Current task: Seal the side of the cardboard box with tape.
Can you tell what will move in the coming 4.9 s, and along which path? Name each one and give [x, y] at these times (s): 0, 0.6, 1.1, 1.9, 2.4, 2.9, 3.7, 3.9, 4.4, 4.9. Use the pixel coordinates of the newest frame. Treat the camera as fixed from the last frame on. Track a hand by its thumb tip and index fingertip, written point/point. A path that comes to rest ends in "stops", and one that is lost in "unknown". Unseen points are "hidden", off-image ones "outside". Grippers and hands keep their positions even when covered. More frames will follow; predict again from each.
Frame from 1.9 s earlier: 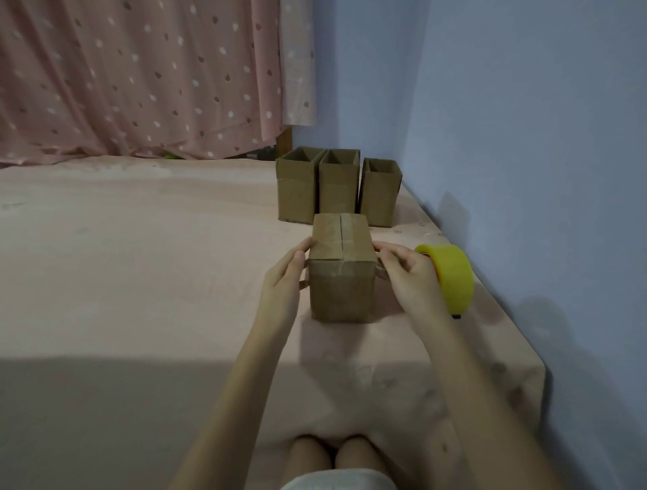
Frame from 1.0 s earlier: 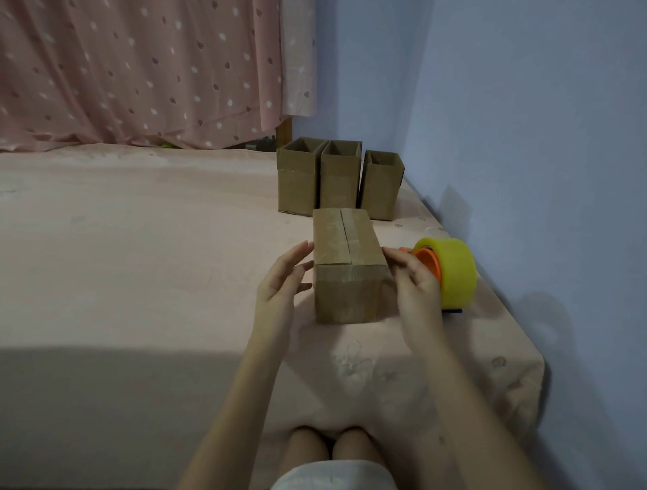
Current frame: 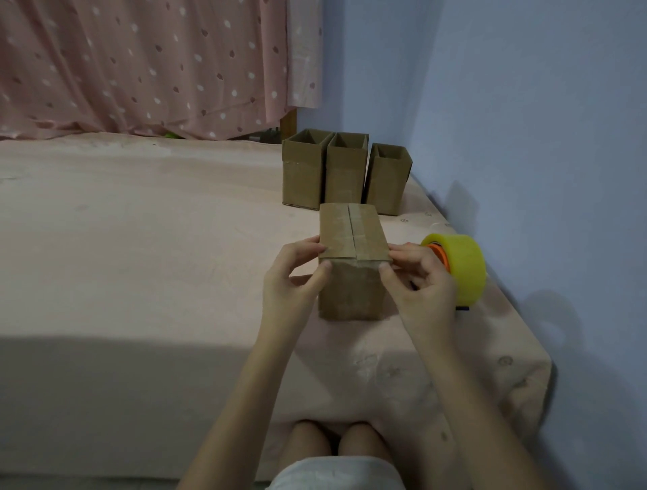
left hand: [328, 262]/[326, 250] [328, 269]/[326, 239] [333, 273]/[326, 242] [346, 258]/[340, 242] [348, 266]/[334, 244] [350, 264]/[332, 243] [337, 256]/[338, 244] [339, 255]/[339, 247] [336, 257]/[338, 243] [301, 258]/[290, 227]
right hand: [381, 262]/[390, 253] [377, 271]/[388, 249] [372, 279]/[389, 249] [365, 258]/[362, 244] [362, 267]/[362, 242] [364, 262]/[362, 241] [379, 251]/[366, 240] [378, 251]/[364, 240] [376, 256]/[365, 241] [410, 215]/[391, 202]

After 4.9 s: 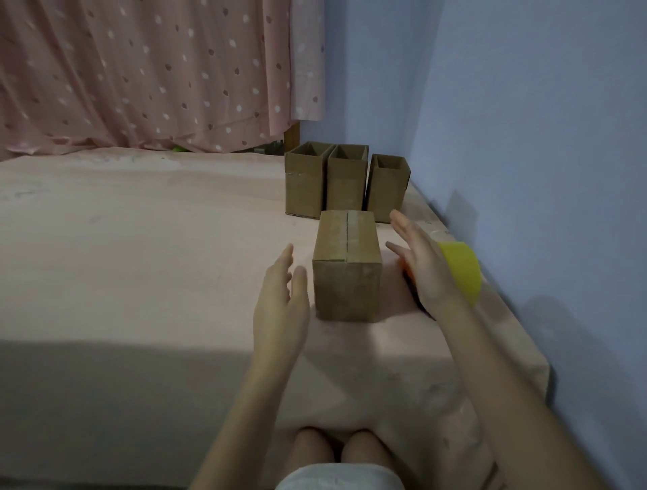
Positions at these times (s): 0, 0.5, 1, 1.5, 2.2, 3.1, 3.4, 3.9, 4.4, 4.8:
closed cardboard box: [347, 266] [334, 253] [339, 263] [338, 261] [363, 268] [364, 269] [363, 268] [364, 267] [366, 265] [359, 264]
blue and orange tape dispenser with yellow roll: [454, 273] [454, 273] [454, 273] [454, 273] [454, 273] [454, 273] [454, 273] [454, 273] [449, 280] [505, 262]
left hand: [301, 265]/[290, 236] [367, 287]/[321, 260] [303, 254]/[298, 242] [356, 300]/[322, 267] [371, 289]/[339, 247] [374, 274]/[368, 247] [371, 277]/[359, 237] [367, 282]/[358, 239] [366, 280]/[349, 230] [471, 288]/[459, 253]
right hand: [406, 223]/[388, 211] [375, 196]/[367, 206] [385, 264]/[381, 251] [396, 219]/[378, 229] [388, 283]/[399, 260] [378, 269]/[382, 253] [376, 275]/[382, 253] [439, 311]/[465, 283] [434, 315]/[441, 292] [472, 294]/[481, 267]

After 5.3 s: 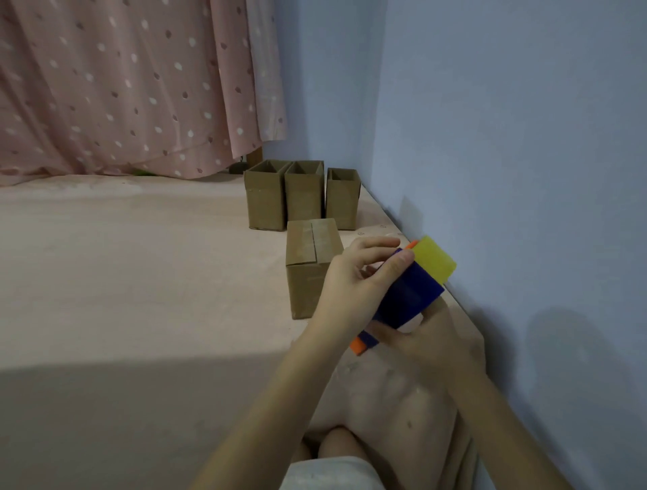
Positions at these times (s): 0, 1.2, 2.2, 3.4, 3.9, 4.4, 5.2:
blue and orange tape dispenser with yellow roll: [409, 288] [377, 257] [359, 246] [340, 203] [333, 203] [327, 204] [323, 204]
left hand: [407, 252]/[408, 248] [319, 262]/[335, 279] [302, 257]/[308, 278] [266, 249]/[269, 271] [267, 254]/[272, 274] [269, 258]/[274, 277] [287, 267]/[290, 289]
right hand: [361, 322]/[385, 273] [397, 240]/[416, 238] [380, 221]/[407, 225] [317, 197]/[346, 181] unknown

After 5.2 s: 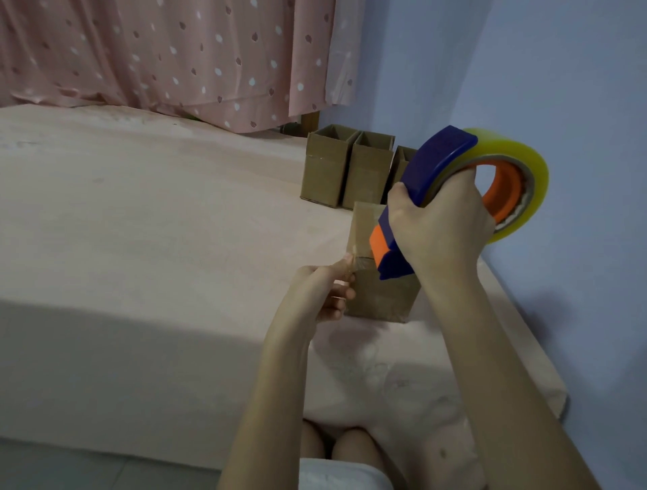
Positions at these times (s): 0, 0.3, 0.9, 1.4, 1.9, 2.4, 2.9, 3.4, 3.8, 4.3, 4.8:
closed cardboard box: [379, 273] [379, 273] [379, 273] [388, 270] [395, 259] [401, 260] [405, 258] stops
blue and orange tape dispenser with yellow roll: [460, 195] [460, 196] [459, 197] [466, 207] [484, 217] [521, 218] [516, 215] [516, 216] [527, 228] [556, 249] [536, 263]
left hand: [353, 255]/[353, 282] [350, 262]/[342, 294] [362, 279]/[345, 250] [376, 283]/[366, 246] [376, 286]/[363, 258] [380, 282]/[365, 263] [395, 290]/[384, 260] [404, 303]/[407, 271] [404, 308]/[402, 272] [404, 306]/[407, 275] [408, 300]/[410, 268]
right hand: [395, 182]/[433, 159] [396, 182]/[434, 159] [397, 183]/[434, 161] [415, 184]/[447, 171] [464, 183]/[496, 180] [483, 190]/[513, 183] [466, 191]/[502, 176] [467, 189]/[505, 176] [513, 196]/[544, 197] [553, 215]/[587, 219] [529, 232]/[551, 234]

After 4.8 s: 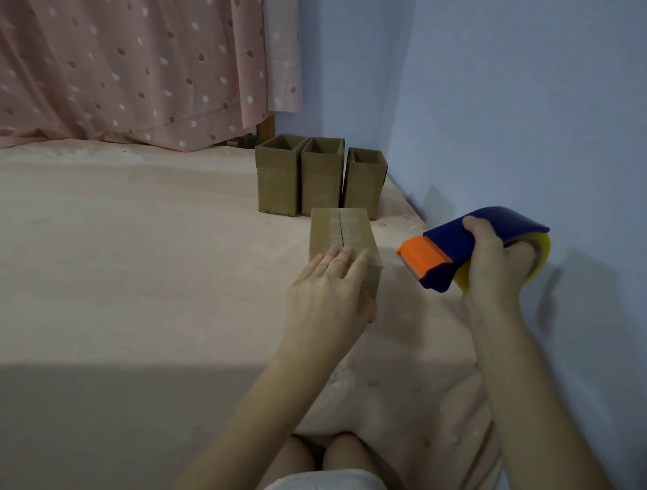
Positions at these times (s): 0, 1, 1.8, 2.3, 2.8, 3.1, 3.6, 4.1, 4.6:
closed cardboard box: [345, 263] [334, 258] [333, 258] [332, 258] [333, 258] [332, 259] [334, 258] [333, 259] [330, 255]
blue and orange tape dispenser with yellow roll: [475, 247] [472, 248] [455, 251] [445, 252] [447, 242] [437, 234] [456, 244] [446, 235] [470, 253]
left hand: [361, 301]/[361, 268] [367, 315]/[363, 263] [374, 316]/[364, 254] [371, 315]/[364, 258] [373, 317]/[363, 258] [370, 312]/[361, 256] [391, 302]/[365, 256] [364, 317]/[362, 260] [368, 234]/[364, 240]

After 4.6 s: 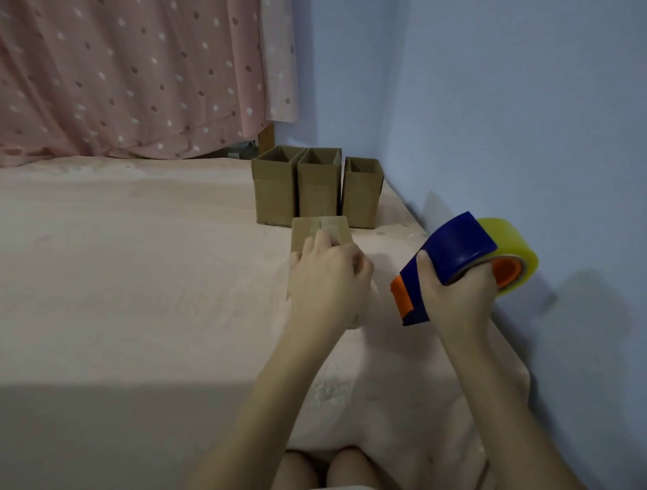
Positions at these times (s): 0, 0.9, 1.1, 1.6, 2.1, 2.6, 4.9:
blue and orange tape dispenser with yellow roll: [465, 264] [483, 263] [464, 265] [430, 284] [423, 287] [428, 285] [428, 285]
left hand: [361, 247]/[358, 253] [473, 263]/[466, 262] [456, 279]/[445, 266] [428, 329]/[427, 311] [430, 327]/[418, 303] [313, 280]/[319, 269] [269, 252]/[278, 230]
right hand: [414, 256]/[445, 243] [434, 306]/[471, 253] [456, 311]/[476, 277] [457, 327]/[441, 296] [463, 320]/[456, 294] [373, 257]/[360, 249] [383, 279]/[377, 254]

